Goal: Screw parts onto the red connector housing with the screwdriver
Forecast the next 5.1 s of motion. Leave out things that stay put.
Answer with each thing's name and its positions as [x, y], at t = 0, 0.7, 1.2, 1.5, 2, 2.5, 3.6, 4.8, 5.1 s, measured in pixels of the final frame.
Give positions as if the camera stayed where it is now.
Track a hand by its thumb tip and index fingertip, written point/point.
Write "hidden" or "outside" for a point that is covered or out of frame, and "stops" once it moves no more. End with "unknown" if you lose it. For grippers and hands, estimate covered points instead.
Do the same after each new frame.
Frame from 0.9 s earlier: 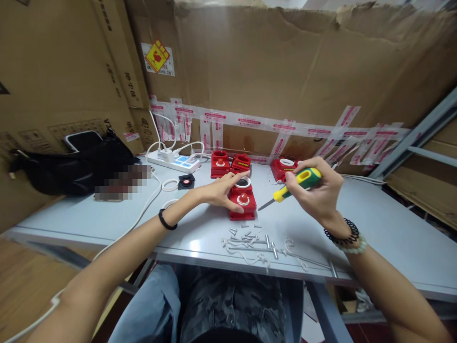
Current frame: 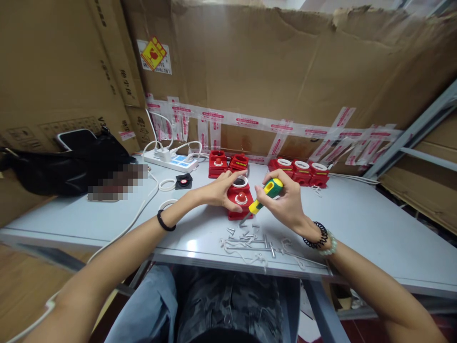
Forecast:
green and yellow screwdriver: [263, 198] [293, 180] [290, 179] [288, 179] [290, 181] [265, 171] stops
right hand: [257, 188]/[265, 186] [290, 165]/[299, 166] [288, 165]/[296, 167] [285, 166]/[293, 167] [286, 171]/[295, 169] [266, 155]/[259, 153] [259, 152]/[261, 155] [261, 156]/[260, 148] [260, 152]/[271, 153]

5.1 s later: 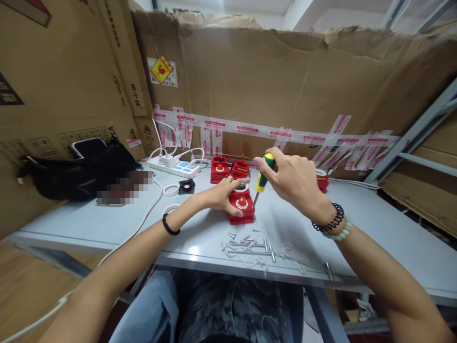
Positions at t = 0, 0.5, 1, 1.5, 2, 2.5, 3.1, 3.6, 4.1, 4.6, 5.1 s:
green and yellow screwdriver: [264, 176] [263, 176] [264, 177] [261, 179] [265, 178] [264, 179] [263, 174] [261, 172] [263, 167] [272, 160] [260, 199]
left hand: [242, 217]/[250, 180] [242, 216]/[250, 180] [242, 216]/[250, 179] [242, 216]/[250, 180] [242, 217]/[249, 179] [241, 216]/[249, 180] [243, 215]/[249, 179] [252, 207]/[242, 177] [240, 208]/[240, 185] [241, 212]/[246, 187] [240, 210]/[245, 189]
right hand: [259, 159]/[269, 160] [260, 171]/[253, 151] [260, 169]/[260, 162] [253, 165]/[257, 164] [257, 162]/[266, 167] [257, 163]/[263, 167] [255, 165]/[260, 163] [254, 159]/[258, 161] [257, 153]/[262, 153] [269, 146]/[276, 149] [251, 191]/[259, 189]

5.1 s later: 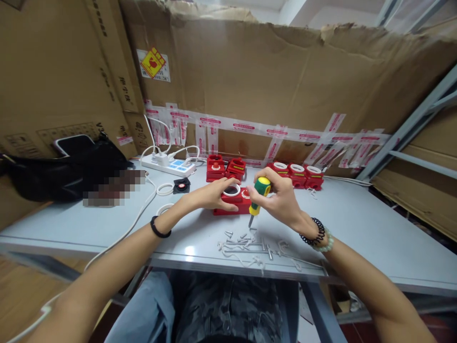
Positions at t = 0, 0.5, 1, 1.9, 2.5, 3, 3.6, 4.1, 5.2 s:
green and yellow screwdriver: [258, 198] [277, 186] [283, 173] [275, 174] [269, 171] stops
right hand: [248, 189]/[256, 188] [268, 172]/[278, 172] [281, 157]/[288, 160] [268, 162]/[275, 163] [268, 153]/[267, 155] [264, 157]/[260, 148] [260, 153]/[271, 162] [264, 154]/[262, 151] [263, 161]/[262, 150]

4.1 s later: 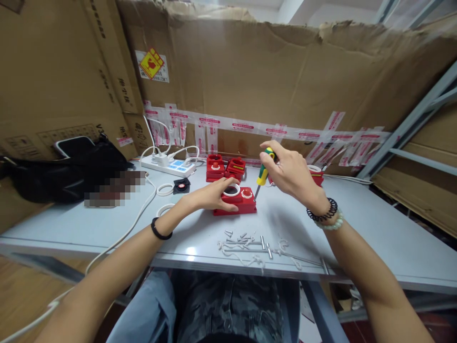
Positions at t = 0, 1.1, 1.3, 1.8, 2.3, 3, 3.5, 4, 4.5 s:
right hand: [262, 153]/[260, 151] [261, 160]/[261, 149] [258, 165]/[259, 157] [256, 160]/[267, 161] [253, 155]/[262, 161] [256, 163]/[267, 156] [268, 176]/[252, 162] [260, 155]/[270, 164] [253, 166]/[257, 159]

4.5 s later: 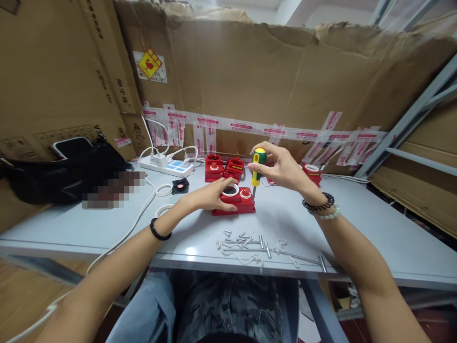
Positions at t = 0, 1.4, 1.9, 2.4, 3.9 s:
green and yellow screwdriver: [257, 169] hidden hidden [323, 230] [290, 174]
left hand: [236, 211]/[240, 185] [236, 210]/[239, 185] [236, 210]/[238, 185] [237, 209]/[238, 185] [239, 202]/[237, 180]

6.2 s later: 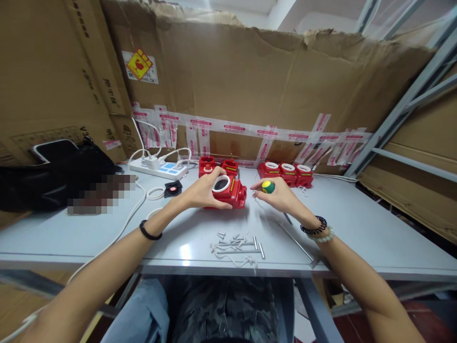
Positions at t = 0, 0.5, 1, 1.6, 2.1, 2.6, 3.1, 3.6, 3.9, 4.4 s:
red connector housing with white ring: [230, 191] [231, 187] [231, 188] [230, 187] [231, 184] [232, 185] [231, 181] [237, 192] [238, 193] [235, 188]
green and yellow screwdriver: [269, 189] [263, 196] [263, 195] [263, 193] [263, 194] [264, 192] [294, 184] [299, 187] [297, 188] [295, 184]
left hand: [232, 207]/[227, 179] [233, 203]/[226, 175] [233, 205]/[228, 175] [232, 204]/[227, 174] [234, 200]/[226, 172] [234, 195]/[228, 174] [236, 197]/[223, 168] [240, 208]/[233, 180] [241, 210]/[234, 181] [240, 204]/[230, 177]
right hand: [256, 194]/[251, 192] [250, 201]/[248, 203] [249, 201]/[248, 203] [245, 200]/[248, 202] [247, 195]/[249, 197] [249, 191]/[250, 195] [286, 168]/[286, 171] [324, 167]/[323, 177] [321, 168]/[321, 177] [332, 164]/[319, 169]

